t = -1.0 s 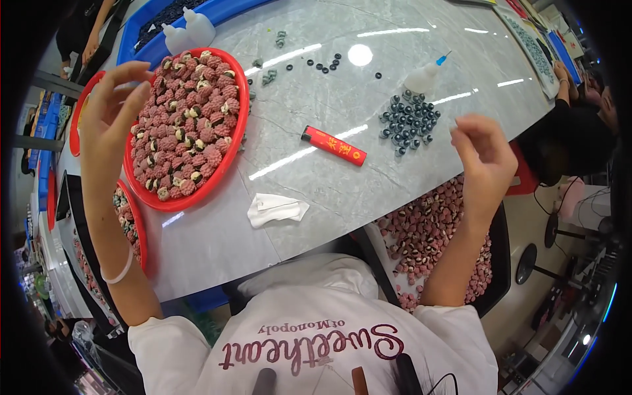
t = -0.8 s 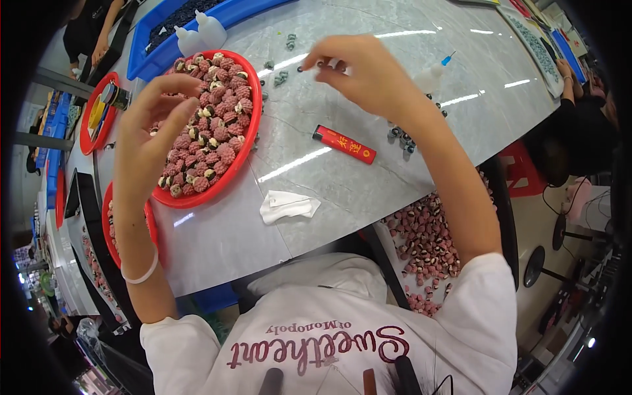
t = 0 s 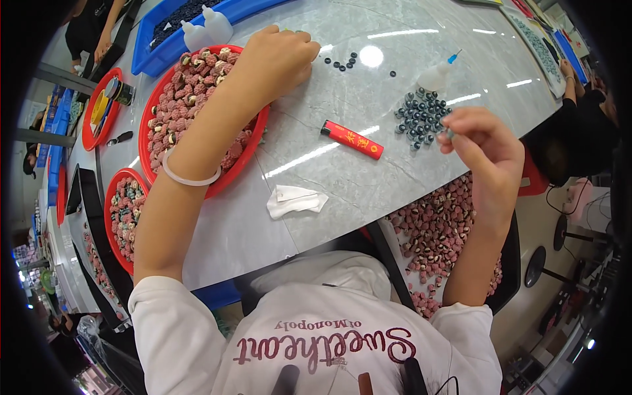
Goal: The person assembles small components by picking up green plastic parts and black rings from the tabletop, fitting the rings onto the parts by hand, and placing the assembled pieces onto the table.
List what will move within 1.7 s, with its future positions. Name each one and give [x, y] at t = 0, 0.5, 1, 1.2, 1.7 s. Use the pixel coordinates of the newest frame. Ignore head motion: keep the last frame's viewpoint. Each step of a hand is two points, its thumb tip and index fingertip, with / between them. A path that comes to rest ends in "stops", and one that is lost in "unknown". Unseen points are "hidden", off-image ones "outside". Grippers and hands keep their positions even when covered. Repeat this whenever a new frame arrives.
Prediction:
small green plastic part: [447, 134] [436, 160] [371, 213] [363, 225] [358, 220]
small black ring: [336, 95] [361, 124] [357, 221] [351, 231] [352, 224]
left hand: [303, 61]/[301, 57] [343, 129]/[345, 112] [345, 217]/[344, 200] [341, 230]/[343, 213] [343, 225]/[339, 207]
right hand: [459, 139]/[455, 122] [443, 169]/[439, 140] [375, 231]/[388, 203] [362, 241]/[380, 219] [370, 230]/[378, 203]

